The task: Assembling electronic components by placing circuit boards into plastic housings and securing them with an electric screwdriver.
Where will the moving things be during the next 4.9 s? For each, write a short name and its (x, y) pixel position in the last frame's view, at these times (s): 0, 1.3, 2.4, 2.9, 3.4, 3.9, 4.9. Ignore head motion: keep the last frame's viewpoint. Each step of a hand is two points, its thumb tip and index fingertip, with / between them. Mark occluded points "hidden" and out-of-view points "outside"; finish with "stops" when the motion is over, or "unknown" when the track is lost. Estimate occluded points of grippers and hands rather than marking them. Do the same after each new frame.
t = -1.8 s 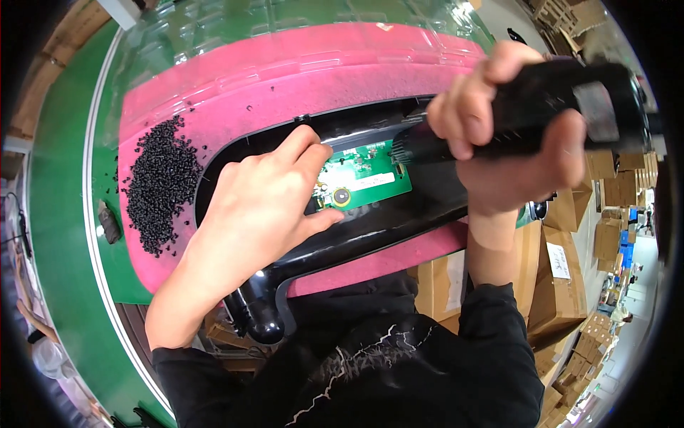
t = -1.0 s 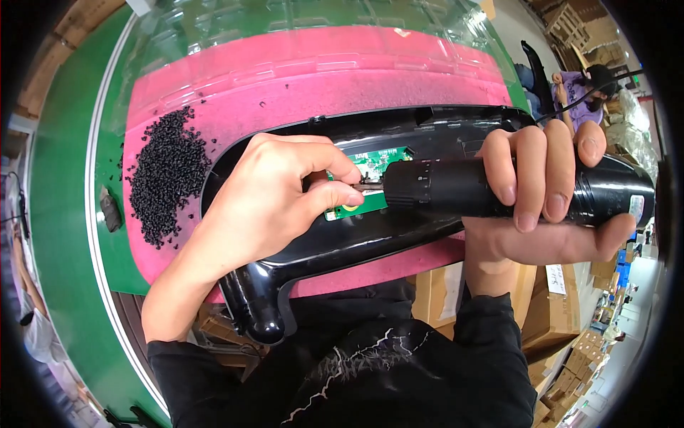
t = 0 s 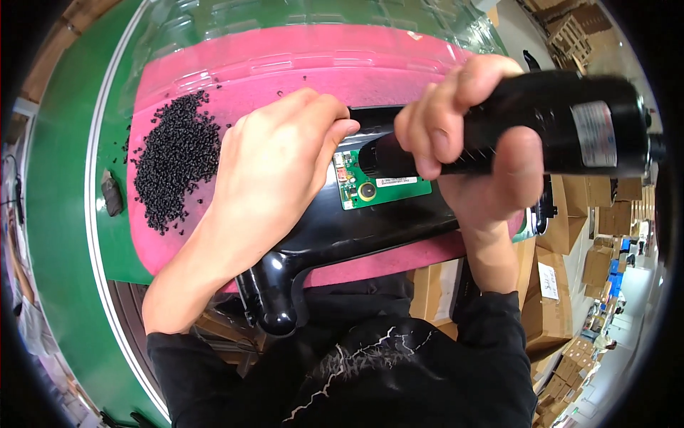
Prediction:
black electric screwdriver: (513, 128) (532, 189) (516, 173) (534, 198) (564, 172) (563, 162) (504, 103)
black plastic housing: (385, 214) (388, 219) (388, 219) (388, 219) (388, 219) (388, 219) (288, 297)
left hand: (349, 126)/(332, 122) (360, 188)/(357, 175) (357, 158)/(340, 149) (373, 185)/(367, 167) (347, 217)/(363, 153) (358, 170)/(365, 117) (127, 239)/(67, 256)
right hand: (527, 146)/(448, 77) (613, 267)/(593, 173) (498, 309)/(395, 162) (629, 285)/(609, 173) (607, 203)/(547, 131) (591, 190)/(524, 122) (446, 260)/(449, 255)

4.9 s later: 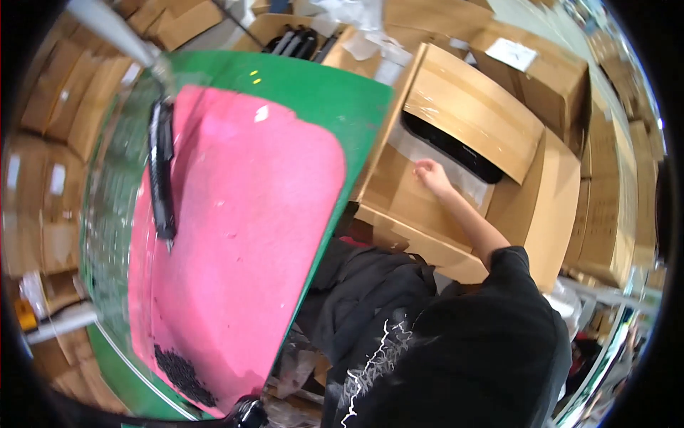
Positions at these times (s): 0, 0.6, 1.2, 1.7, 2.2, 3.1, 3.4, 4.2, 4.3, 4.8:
black plastic housing: (244, 413) hidden hidden hidden hidden hidden hidden hidden hidden outside
black plastic housing: (449, 148) (449, 148) (449, 148) (449, 148) (449, 148) (449, 148) (449, 148) (449, 148) (449, 148) (417, 186)
white foam sheet: (444, 169) (444, 169) (444, 169) (427, 157) (434, 162) (535, 174) (648, 238) (547, 319) (547, 319) hidden
left hand: outside (173, 371)/(146, 380) (221, 361)/(194, 361) (274, 385)/(253, 387) (282, 402)/(266, 399) (340, 362)/(330, 342) (341, 316)/(336, 304) (336, 315)/(334, 306) (331, 329)/(328, 322) (324, 357)/(322, 356)
right hand: (416, 168)/(414, 160) (460, 117)/(457, 118) (481, 93)/(493, 73) (467, 121)/(473, 101) (477, 137)/(483, 125) (635, 206)/(626, 183) (615, 288)/(629, 275) (546, 219)/(548, 218) (486, 198)/(488, 193) (412, 205)/(415, 202)

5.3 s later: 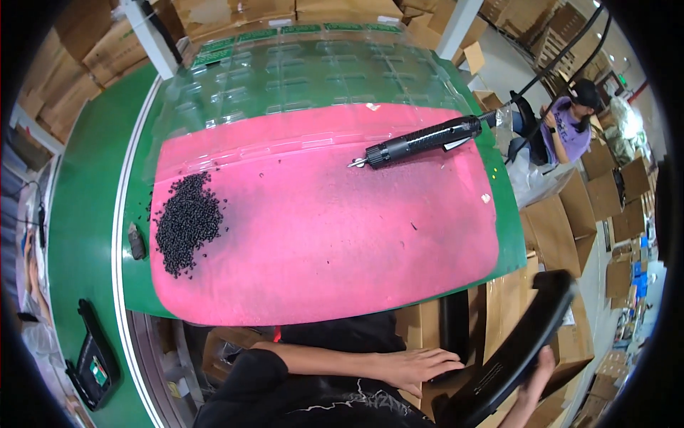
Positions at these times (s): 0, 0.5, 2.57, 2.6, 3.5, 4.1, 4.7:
black plastic housing: (513, 351) (406, 294) (354, 268) stops
green circuit board: hidden hidden (305, 220) (309, 225) (335, 239) (331, 242) (311, 259)
left hand: (423, 392)/(460, 364) (310, 312)/(308, 257) (275, 239)/(274, 179) (276, 244)/(278, 185) (298, 281)/(296, 226) (300, 283)/(298, 233) (214, 210)/(225, 191)
right hand: (544, 346)/(535, 341) (477, 316)/(462, 293) (371, 193)/(368, 184) (381, 197)/(381, 194) (381, 265)/(377, 219) (384, 266)/(378, 221) (493, 124)/(485, 121)

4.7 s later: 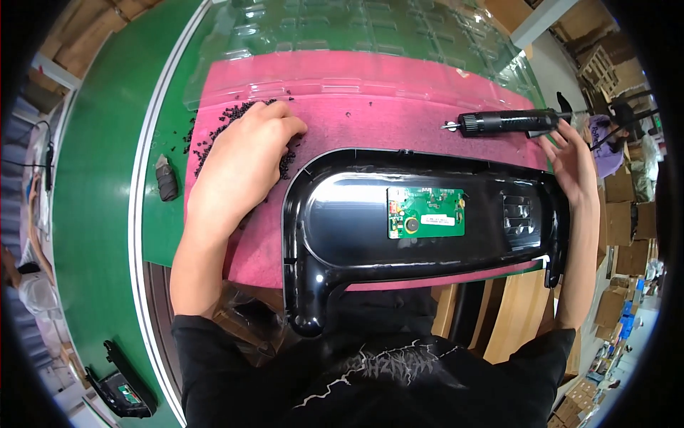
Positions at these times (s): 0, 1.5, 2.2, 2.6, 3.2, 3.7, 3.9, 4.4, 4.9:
black electric screwdriver: (507, 122) (548, 182) (549, 232) (551, 229) (568, 187) (563, 173) (563, 170) (538, 225) (539, 249)
left hand: (278, 149)/(295, 128) (392, 214)/(401, 197) (394, 213)/(401, 189) (398, 231)/(408, 204) (382, 251)/(392, 226) (377, 254)/(390, 226) (377, 250)/(389, 223) (393, 229)/(397, 212) (389, 213)/(399, 200)
right hand: (563, 125)/(555, 119) (645, 180)/(609, 131) (642, 308)/(641, 208) unknown

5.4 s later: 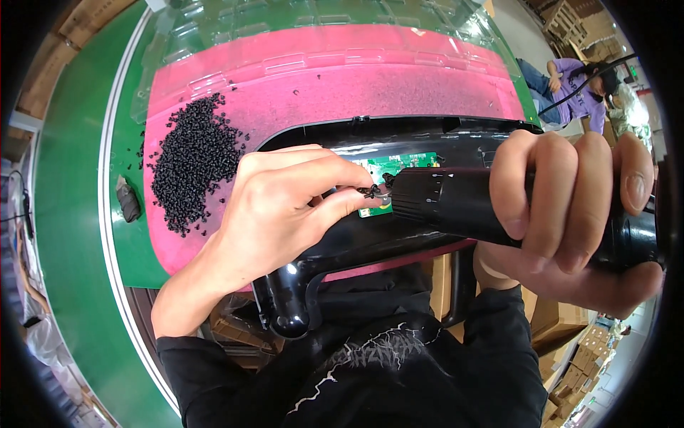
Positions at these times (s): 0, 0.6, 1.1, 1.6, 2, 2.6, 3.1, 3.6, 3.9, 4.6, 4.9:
black electric screwdriver: (524, 209) (517, 123) (504, 95) (528, 171) (563, 195) (554, 161) (531, 210) (527, 194) (526, 190) (521, 151) (499, 136)
black plastic housing: (395, 225) (395, 225) (395, 225) (395, 225) (395, 225) (395, 225) (395, 225) (395, 225) (395, 225) (390, 217) (398, 210)
left hand: (351, 196)/(357, 176) (349, 166)/(323, 175) (346, 177)/(340, 170) (357, 200)/(360, 182) (347, 172)/(345, 166) (345, 181)/(346, 181) (364, 210)/(368, 195) (358, 210)/(359, 199) (355, 205)/(359, 193) (329, 145)/(339, 117) (317, 149)/(322, 114)
right hand: (611, 308)/(602, 197) (551, 168)/(471, 78) (497, 96)/(408, 68) (646, 246)/(609, 147) (635, 252)/(592, 151) (588, 181)/(527, 131) (636, 297)/(628, 193) (612, 301)/(585, 209) (613, 285)/(579, 191) (529, 243)/(423, 132) (557, 80)/(500, 77)

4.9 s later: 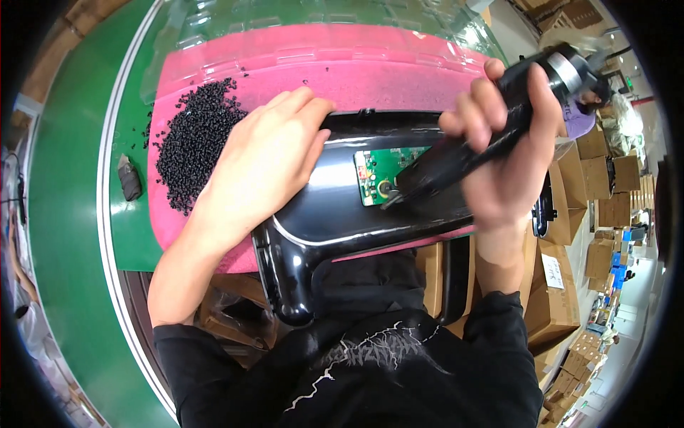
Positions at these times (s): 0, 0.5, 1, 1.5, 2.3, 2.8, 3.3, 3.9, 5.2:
black electric screwdriver: (492, 131) (454, 70) stops
black plastic housing: (395, 198) (398, 197) (71, 116) hidden hidden (56, 262) stops
black plastic housing: (455, 278) (455, 278) (455, 278) (451, 268) (581, 271) (464, 177) (404, 150) (386, 166) (392, 189)
green circuit board: (391, 173) (381, 187) hidden hidden hidden (60, 267) stops
green circuit board: hidden hidden hidden hidden hidden outside outside outside (377, 165)
left hand: (324, 133)/(330, 100) (299, 147)/(305, 131) (25, 170)/(26, 175) unknown
right hand: (542, 72)/(492, 70) (611, 210)/(613, 200) (449, 257)/(458, 260) (446, 269)/(439, 267) (570, 266)/(570, 271) (481, 233)/(499, 228) outside outside (416, 195)/(420, 147)

